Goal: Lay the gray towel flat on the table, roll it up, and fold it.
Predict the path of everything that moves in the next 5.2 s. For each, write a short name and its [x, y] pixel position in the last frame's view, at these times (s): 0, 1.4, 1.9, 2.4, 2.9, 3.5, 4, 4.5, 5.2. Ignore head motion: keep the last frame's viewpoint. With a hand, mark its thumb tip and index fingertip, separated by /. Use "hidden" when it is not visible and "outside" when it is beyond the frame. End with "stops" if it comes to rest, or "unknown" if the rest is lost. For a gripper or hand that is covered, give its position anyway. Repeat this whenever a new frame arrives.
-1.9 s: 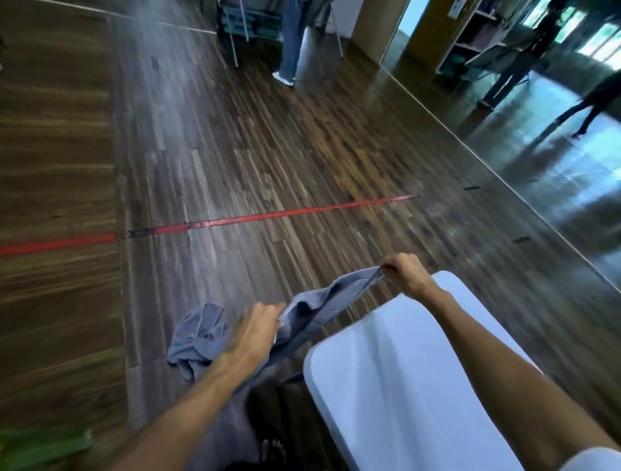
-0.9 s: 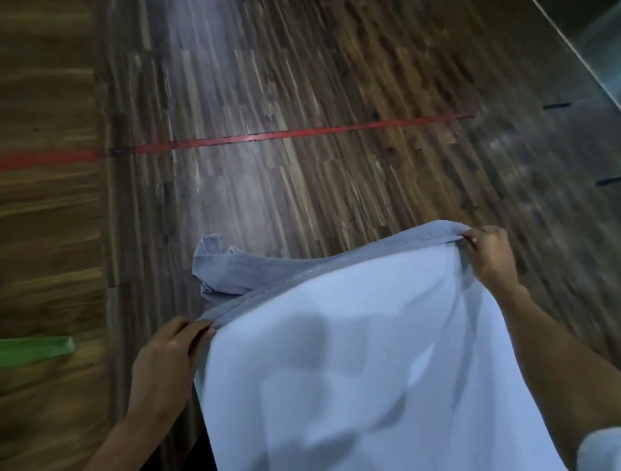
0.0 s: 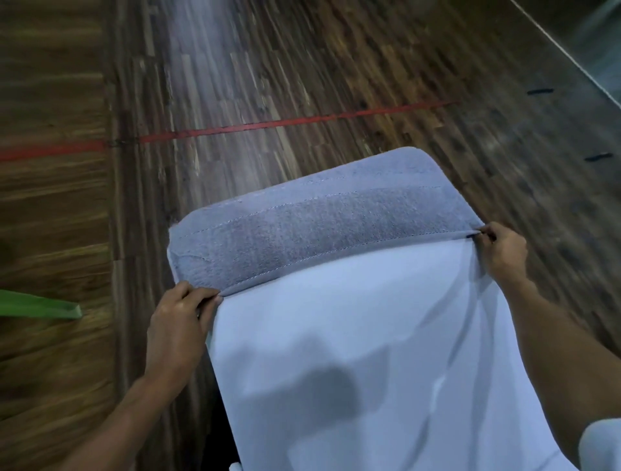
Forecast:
gray towel: [325, 218] outside outside outside outside outside outside outside outside
left hand: [216, 301]/[213, 295] outside outside outside outside outside outside outside outside
right hand: [481, 235]/[478, 232] outside outside outside outside outside outside outside outside

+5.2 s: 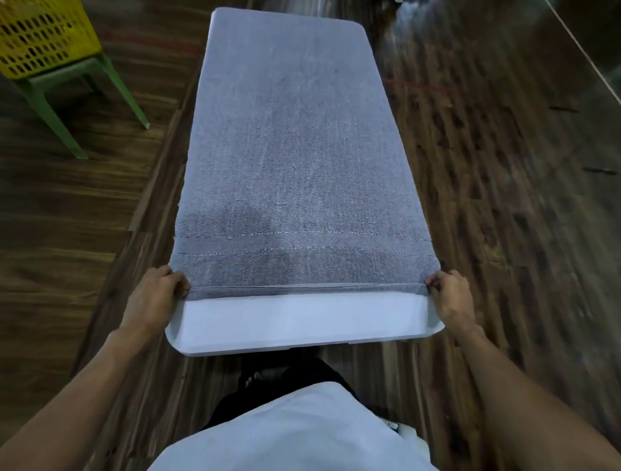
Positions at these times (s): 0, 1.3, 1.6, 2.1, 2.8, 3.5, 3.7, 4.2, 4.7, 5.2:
gray towel: [299, 155] [299, 144] [300, 143] [299, 143] [299, 143] [298, 142] stops
left hand: [179, 293]/[184, 293] [183, 295]/[184, 286] [181, 286]/[191, 273] [178, 280]/[188, 276] [179, 292]/[191, 279] [195, 283]/[197, 267] [190, 274]/[196, 263] [187, 263]/[192, 259] [194, 263]/[198, 256] [187, 261]/[190, 255]
right hand: [437, 290]/[430, 287] [434, 287]/[431, 277] [435, 278]/[429, 269] [442, 273]/[436, 271] [440, 274]/[426, 271] [427, 272]/[426, 263] [429, 264]/[423, 257] [431, 261]/[424, 258] [424, 258]/[418, 250] [431, 258]/[426, 252]

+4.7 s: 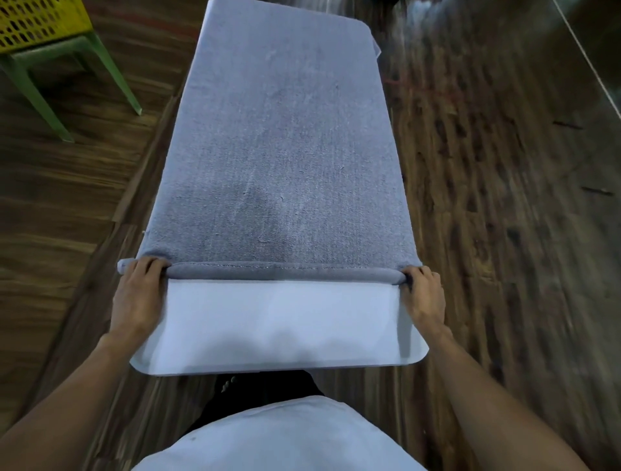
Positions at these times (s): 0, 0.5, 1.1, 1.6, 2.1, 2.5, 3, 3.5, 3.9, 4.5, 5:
left hand: [162, 279]/[167, 270] [155, 274]/[159, 268] [154, 287]/[168, 272] [158, 283]/[164, 270] [153, 291]/[164, 277] [157, 278]/[163, 270] [158, 285]/[170, 266] [158, 278]/[161, 269] [162, 275]/[174, 260] [155, 271]/[161, 264] [156, 272]/[167, 255]
right hand: [409, 284]/[405, 275] [417, 285]/[412, 278] [415, 291]/[408, 279] [413, 290]/[408, 281] [404, 288]/[398, 291] [414, 285]/[410, 281] [411, 284]/[404, 276] [410, 284]/[406, 279] [401, 285]/[399, 272] [410, 280]/[409, 279] [402, 283]/[400, 277]

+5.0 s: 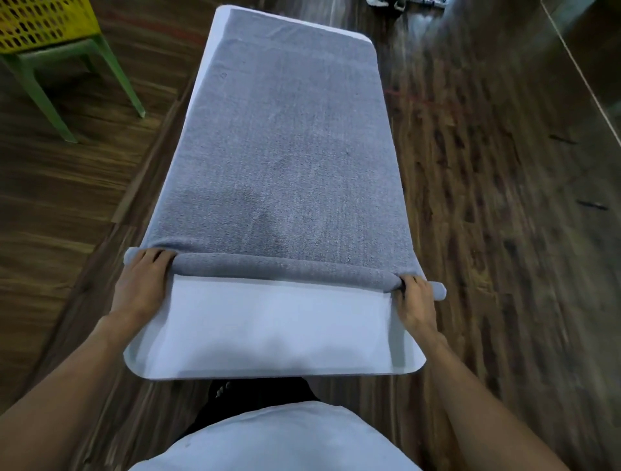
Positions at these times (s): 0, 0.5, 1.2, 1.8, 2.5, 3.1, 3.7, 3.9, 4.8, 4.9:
gray towel: [288, 160] [289, 164] [289, 173] [289, 166] [290, 174] [288, 183] [289, 180] [290, 180] [294, 185] [290, 190]
left hand: [157, 273]/[169, 257] [161, 268]/[166, 264] [152, 294]/[167, 276] [168, 274]/[172, 254] [158, 273]/[171, 258] [160, 290]/[178, 269] [171, 283]/[175, 259] [172, 269]/[181, 252] [176, 269]/[185, 252] [166, 280]/[176, 262]
right hand: [400, 290]/[399, 284] [408, 288]/[406, 287] [400, 300]/[396, 290] [391, 300]/[396, 286] [401, 291]/[401, 288] [400, 299]/[396, 290] [389, 303]/[399, 286] [396, 289]/[396, 281] [391, 290]/[393, 282] [389, 296]/[389, 288]

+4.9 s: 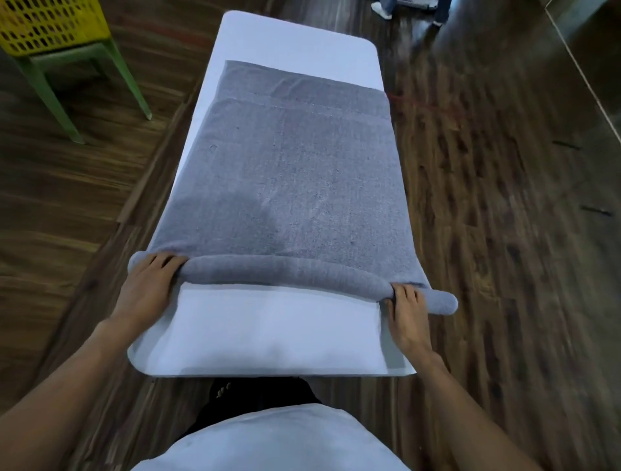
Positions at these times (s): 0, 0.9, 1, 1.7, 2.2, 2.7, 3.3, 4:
gray towel: [294, 190] [294, 189] [292, 194] [293, 201] [293, 210] [294, 202] [295, 210] [292, 220]
left hand: [170, 278]/[181, 260] [187, 267]/[194, 249] [180, 277]/[190, 256] [181, 275]/[185, 253] [171, 286]/[187, 270] [189, 267]/[192, 249] [184, 260]/[189, 252] [185, 282]/[198, 270]
right hand: [390, 297]/[391, 289] [387, 298]/[393, 285] [389, 299]/[392, 288] [384, 310]/[395, 294] [399, 305]/[394, 292] [386, 303]/[395, 284] [401, 291]/[404, 284] [395, 308]/[394, 293]

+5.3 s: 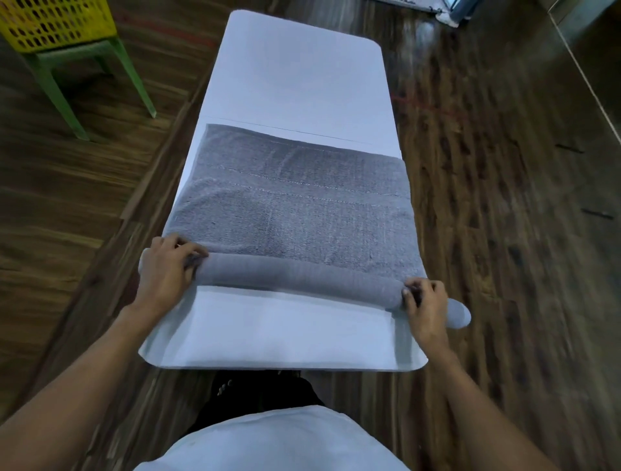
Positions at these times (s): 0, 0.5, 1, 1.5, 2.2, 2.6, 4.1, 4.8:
gray towel: [300, 221] [300, 221] [300, 226] [299, 226] [297, 229] [295, 247] [302, 245] [301, 260]
left hand: [194, 264]/[202, 255] [197, 273]/[207, 248] [201, 255]/[204, 245] [195, 264]/[205, 246] [202, 271]/[205, 250] [197, 282]/[207, 272] [214, 268]/[213, 245] [208, 282]/[205, 261]
right hand: [409, 293]/[408, 285] [387, 299]/[397, 282] [399, 288]/[407, 280] [409, 297]/[406, 279] [401, 299]/[403, 279] [407, 316]/[405, 298] [398, 292]/[402, 274] [390, 306]/[402, 287]

